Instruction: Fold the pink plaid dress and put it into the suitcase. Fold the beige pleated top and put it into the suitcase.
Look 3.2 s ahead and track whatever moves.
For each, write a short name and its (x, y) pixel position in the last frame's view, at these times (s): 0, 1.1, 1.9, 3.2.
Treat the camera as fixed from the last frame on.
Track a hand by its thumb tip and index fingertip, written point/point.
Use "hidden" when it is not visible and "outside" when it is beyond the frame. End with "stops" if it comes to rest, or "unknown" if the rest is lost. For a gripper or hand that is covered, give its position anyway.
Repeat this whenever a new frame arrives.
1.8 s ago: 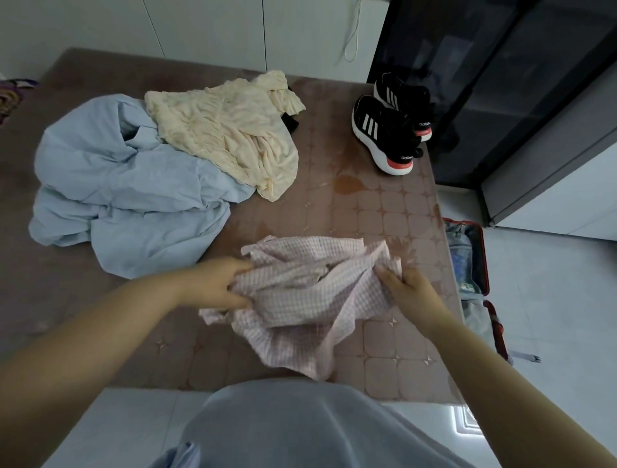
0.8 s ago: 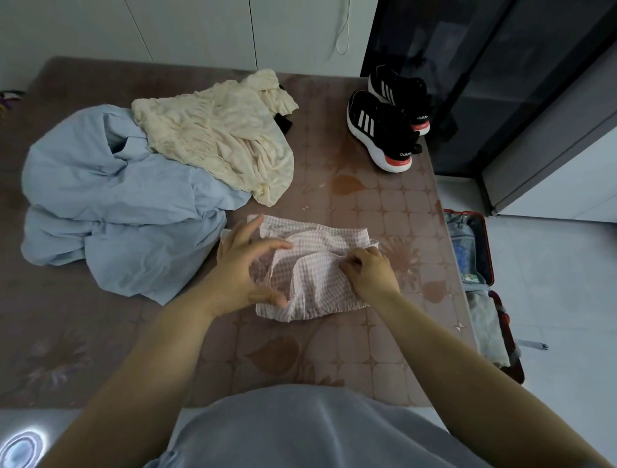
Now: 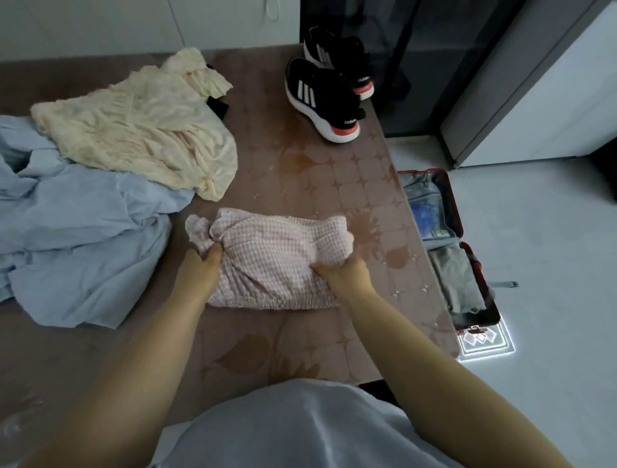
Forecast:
pink plaid dress: (277, 261) (427, 298) (432, 283) hidden
left hand: (218, 242)/(207, 249) (400, 293)/(391, 297) (423, 287)/(411, 273) (259, 285)/(223, 259)
right hand: (312, 262)/(335, 261) (448, 288)/(449, 294) (445, 289)/(442, 274) (303, 260)/(298, 234)

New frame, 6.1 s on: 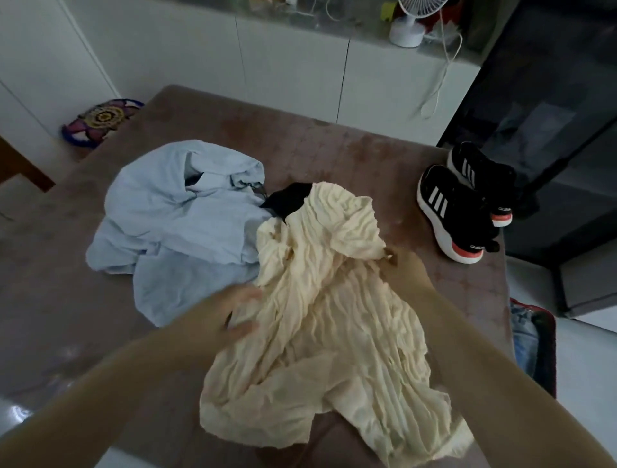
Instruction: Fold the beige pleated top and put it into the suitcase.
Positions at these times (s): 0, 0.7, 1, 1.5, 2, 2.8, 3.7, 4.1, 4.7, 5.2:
beige pleated top with black collar: (328, 323) (334, 327) (309, 319) (336, 338) (337, 292) (347, 302) (347, 308) (338, 342) (332, 359) (330, 342)
left hand: (271, 327)/(271, 298) (255, 213)/(254, 207) (145, 216)/(131, 208) (330, 253)/(318, 237) (302, 145)/(302, 119) (257, 322)/(286, 298) (279, 325)/(284, 321) (207, 435)/(226, 376) (207, 394)/(244, 381) (267, 268)/(252, 230)
right hand: (380, 262)/(378, 266) (417, 289)/(430, 273) (411, 292)/(407, 272) (425, 301)/(429, 302) (457, 215)/(472, 184) (472, 375)/(461, 360) (540, 380)/(532, 373) (508, 458)/(510, 434) (453, 360)/(463, 344) (507, 277)/(489, 278)

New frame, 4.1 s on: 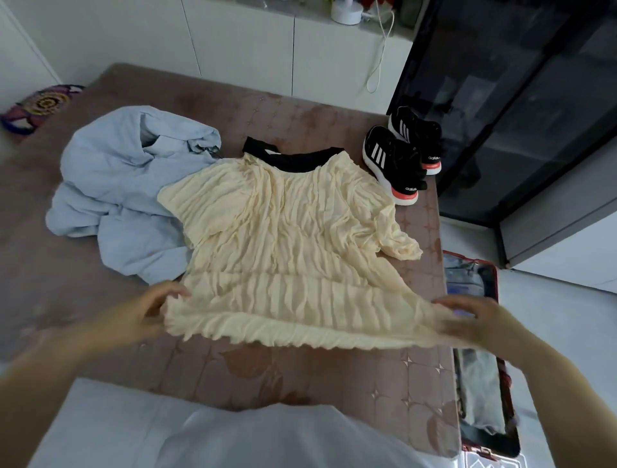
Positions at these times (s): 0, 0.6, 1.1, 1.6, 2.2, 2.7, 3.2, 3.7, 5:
beige pleated top with black collar: (289, 251) (289, 276) (290, 272) (277, 273) (273, 270) (289, 273) (295, 273) (293, 262) (296, 273)
left hand: (182, 336)/(196, 296) (180, 313)/(211, 295) (230, 217)/(213, 185) (179, 196)/(172, 186) (167, 151)/(164, 156) (232, 165)/(235, 163) (254, 161)/(227, 147) (246, 166)/(238, 169) unknown
right hand: (429, 329)/(430, 312) (392, 274)/(402, 263) (431, 203)/(419, 208) (305, 245)/(312, 215) (315, 245)/(318, 232) (343, 239)/(343, 229) (349, 161)/(356, 153) (331, 173)/(345, 169) (353, 129)/(356, 131)

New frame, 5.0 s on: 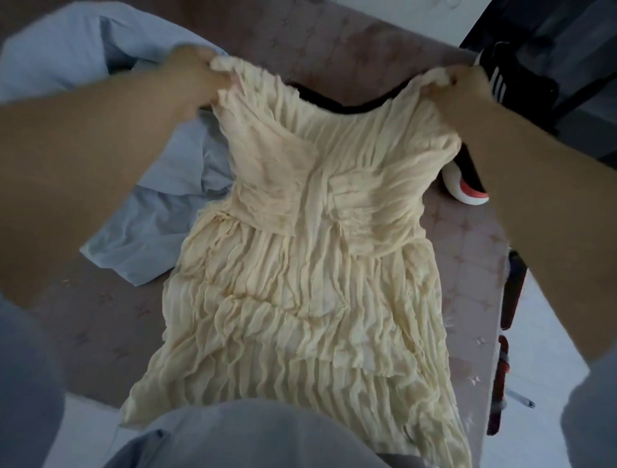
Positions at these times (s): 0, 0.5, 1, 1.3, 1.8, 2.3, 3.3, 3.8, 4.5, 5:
beige pleated top with black collar: (313, 270) (344, 275) (339, 287) (337, 291) (332, 287) (326, 284) (265, 296) (243, 286) (261, 280) (285, 289)
right hand: (427, 82)/(430, 83) (508, 209)/(506, 205) (420, 348)/(451, 298) (432, 350)/(422, 346) (434, 358)/(452, 336) (422, 340)/(446, 321) (181, 391)/(151, 351) (308, 402)/(280, 343) (349, 344)/(318, 327) (367, 330)/(337, 327)

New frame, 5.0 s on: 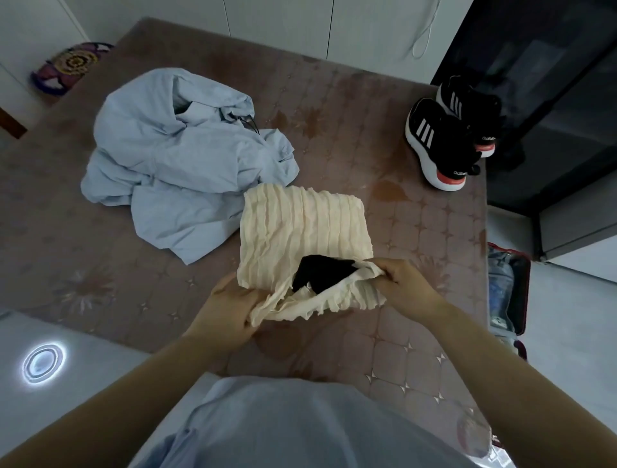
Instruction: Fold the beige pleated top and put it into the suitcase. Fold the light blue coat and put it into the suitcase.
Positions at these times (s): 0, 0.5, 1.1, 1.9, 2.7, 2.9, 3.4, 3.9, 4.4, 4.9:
beige pleated top with black collar: (307, 251) (315, 249) (317, 258) (550, 392) (413, 362) (418, 364) (417, 364) (422, 363) (422, 363) hidden
left hand: (263, 317)/(266, 307) (276, 201)/(268, 210) (297, 228)/(266, 225) (598, 391)/(572, 377) (417, 347)/(403, 345) (418, 356)/(409, 333) (428, 364)/(424, 350) (550, 388)/(534, 358) (443, 382)/(420, 336) (327, 322)/(309, 286)
right hand: (373, 277)/(349, 274) (380, 222)/(378, 234) (357, 252)/(374, 264) outside (444, 363)/(454, 369) (450, 364)/(461, 361) (438, 373)/(436, 358) (563, 391)/(553, 363) (469, 374)/(467, 335) (392, 310)/(392, 274)

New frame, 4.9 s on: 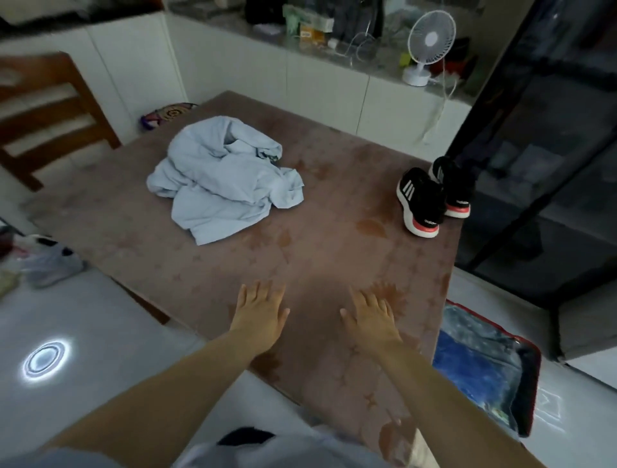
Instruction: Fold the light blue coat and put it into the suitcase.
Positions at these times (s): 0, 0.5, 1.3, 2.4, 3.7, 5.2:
light blue coat: (224, 178) (224, 178) (247, 203) (301, 256) (289, 288) (307, 282)
left hand: (287, 303)/(281, 274) (242, 196)/(243, 165) (290, 200)/(291, 203) (287, 194)/(296, 160) (277, 208)/(283, 201) (348, 214)/(346, 211)
right hand: (342, 307)/(350, 282) (292, 237)/(304, 220) (350, 211)/(353, 213) (377, 266)/(374, 246) (322, 212)/(337, 214) (393, 229)/(401, 232)

